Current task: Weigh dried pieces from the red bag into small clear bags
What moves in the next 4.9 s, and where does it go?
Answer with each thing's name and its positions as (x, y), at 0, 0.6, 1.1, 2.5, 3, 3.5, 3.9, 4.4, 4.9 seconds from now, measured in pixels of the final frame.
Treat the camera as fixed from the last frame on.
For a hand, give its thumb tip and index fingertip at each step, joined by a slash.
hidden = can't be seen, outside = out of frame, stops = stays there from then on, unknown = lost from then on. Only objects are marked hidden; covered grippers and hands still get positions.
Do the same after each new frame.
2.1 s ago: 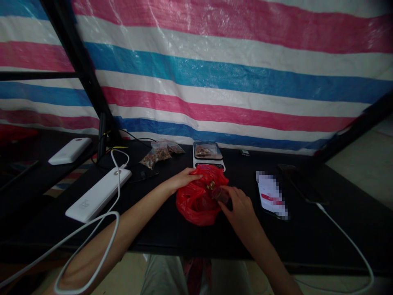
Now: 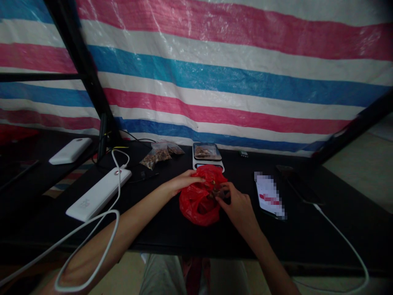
red plastic bag of dried pieces: (201, 197) (201, 199) (200, 199) (207, 208) stops
small clear plastic cup: (222, 193) (221, 195) (221, 194) (224, 144) (227, 140) (230, 143) (231, 150) (225, 153) (226, 154)
small clear zip bag: (206, 152) (206, 152) (206, 152) (210, 147) (217, 150) (220, 152) (208, 140) (205, 151) (205, 151)
left hand: (207, 181)/(209, 179) (207, 181)/(208, 180) (207, 179)/(207, 179) (217, 147)/(216, 143) (223, 147)/(225, 147) (224, 149)/(226, 149) (212, 136)/(213, 137) (198, 138)/(200, 136) (188, 144)/(192, 143)
right hand: (220, 196)/(220, 187) (219, 196)/(219, 187) (217, 198)/(218, 187) (230, 146)/(230, 143) (234, 142)/(229, 137) (235, 142)/(230, 136) (234, 149)/(234, 147) (226, 152)/(227, 152) (227, 153)/(228, 149)

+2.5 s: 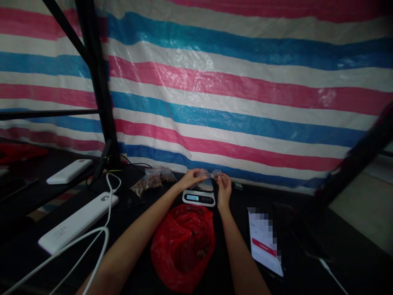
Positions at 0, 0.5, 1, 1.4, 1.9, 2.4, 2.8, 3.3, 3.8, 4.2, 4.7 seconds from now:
small clear plastic cup: (216, 175) (216, 172) (218, 175) (223, 181) (218, 184) (219, 185) (220, 184) (218, 184) (215, 179) (219, 183) hidden
small clear zip bag: (202, 176) (207, 181) (208, 184) (200, 170) (197, 180) stops
left hand: (208, 177)/(208, 173) (211, 179)/(215, 178) (213, 181)/(216, 180) (203, 166)/(205, 167) (191, 167)/(193, 165) (182, 171)/(185, 171) (184, 172)/(186, 172) stops
right hand: (221, 177)/(222, 174) (222, 174)/(219, 169) (223, 175)/(219, 168) (226, 181)/(227, 179) (218, 183)/(220, 183) (219, 184)/(221, 179) (221, 185)/(224, 181) (223, 189)/(223, 184) (215, 180)/(217, 175) (220, 188)/(220, 179) (205, 177)/(208, 180)

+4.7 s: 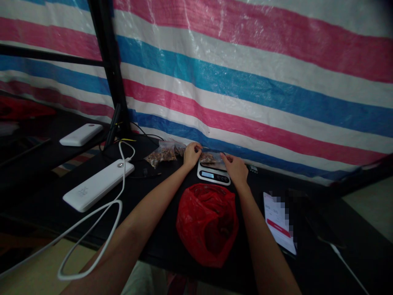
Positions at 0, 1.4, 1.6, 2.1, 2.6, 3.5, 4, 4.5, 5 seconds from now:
small clear zip bag: (212, 158) (212, 156) (213, 158) (215, 161) (221, 160) (223, 164) (220, 161) (220, 159) (181, 149)
left hand: (199, 150)/(202, 149) (217, 148)/(215, 147) (218, 149)/(217, 149) (217, 149)/(217, 151) (225, 150)/(224, 151) (227, 153)/(225, 153) (220, 150)/(218, 154) (224, 148)/(223, 153) (183, 133)/(183, 138)
right hand: (223, 156)/(224, 159) (225, 154)/(225, 152) (226, 156)/(225, 156) (229, 155)/(227, 156) (232, 154)/(229, 155) (229, 154)/(227, 155) (230, 154)/(228, 156) (231, 153)/(229, 155) (239, 155)/(232, 156)

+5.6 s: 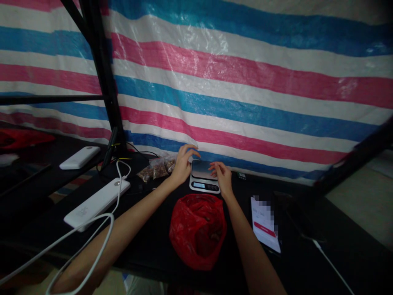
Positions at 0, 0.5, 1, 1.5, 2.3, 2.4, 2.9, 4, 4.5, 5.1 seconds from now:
red plastic bag of dried pieces: (198, 230) (195, 214) (203, 213) (205, 218) (207, 216) (207, 216) (204, 211) (199, 205) (191, 205) (195, 207)
small clear zip bag: (158, 168) (158, 168) (158, 168) (158, 168) (158, 168) (158, 168) (158, 168) (158, 168) (158, 168) (150, 171)
left hand: (187, 162)/(200, 157) (170, 212)/(167, 215) (188, 216)/(199, 210) (191, 215)/(192, 214) (205, 212)/(207, 212) (196, 209)/(199, 205) (185, 217)/(194, 201) (184, 206)/(189, 197) (162, 157)/(162, 151) (158, 163)/(156, 163)
right hand: (216, 164)/(211, 165) (225, 216)/(211, 201) (220, 210)/(214, 207) (215, 206)/(211, 207) (218, 213)/(211, 208) (222, 213)/(212, 204) (217, 225)/(205, 195) (214, 215)/(202, 192) (199, 206)/(191, 191) (212, 216)/(202, 204)

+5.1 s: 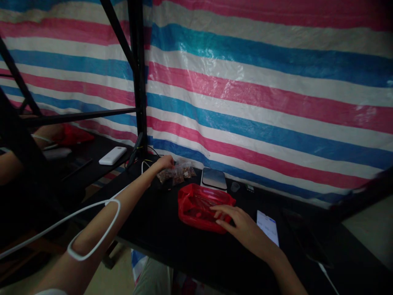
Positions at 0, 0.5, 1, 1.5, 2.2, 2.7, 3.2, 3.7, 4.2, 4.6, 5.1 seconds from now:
small clear zip bag: (167, 173) (209, 183) (220, 202) (211, 211) (217, 199) (218, 188) (214, 195) (208, 199) (206, 197) (205, 199) (205, 195)
left hand: (174, 167)/(173, 167) (212, 181)/(208, 182) (227, 207)/(220, 206) (215, 208)/(212, 213) (213, 188)/(212, 186) (215, 180)/(214, 185) (199, 194)/(200, 190) (192, 193)/(192, 196) (196, 190)/(191, 192) (202, 191)/(199, 186) (200, 188)/(199, 189)
right hand: (219, 219)/(212, 208) (216, 190)/(212, 184) (221, 199)/(218, 204) (216, 204)/(214, 212) (219, 197)/(219, 204) (221, 196)/(219, 185) (220, 197)/(220, 188) (213, 200)/(210, 191) (211, 194)/(207, 189) (208, 195)/(205, 190) (212, 193)/(211, 192)

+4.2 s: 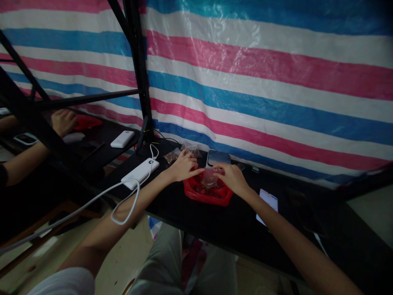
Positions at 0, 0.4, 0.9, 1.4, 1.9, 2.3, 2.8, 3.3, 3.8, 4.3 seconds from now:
small clear zip bag: (211, 178) (209, 179) (210, 175) (215, 168) (215, 170) (216, 170) (220, 165) (214, 175) (210, 173) (212, 179)
left hand: (201, 172)/(196, 173) (206, 172)/(204, 168) (205, 170)/(204, 170) (208, 173)/(206, 173) (210, 170)/(209, 170) (210, 169)/(210, 169) (214, 165)/(211, 164) (209, 167)/(211, 169) (202, 170)/(208, 170) (211, 172)/(212, 175)
right hand: (215, 175)/(212, 170) (213, 175)/(210, 171) (217, 174)/(215, 173) (223, 167)/(222, 167) (225, 166)/(223, 167) (222, 169)/(221, 169) (221, 168)/(221, 170) (223, 174)/(218, 171) (220, 174)/(218, 176) (220, 175)/(217, 175)

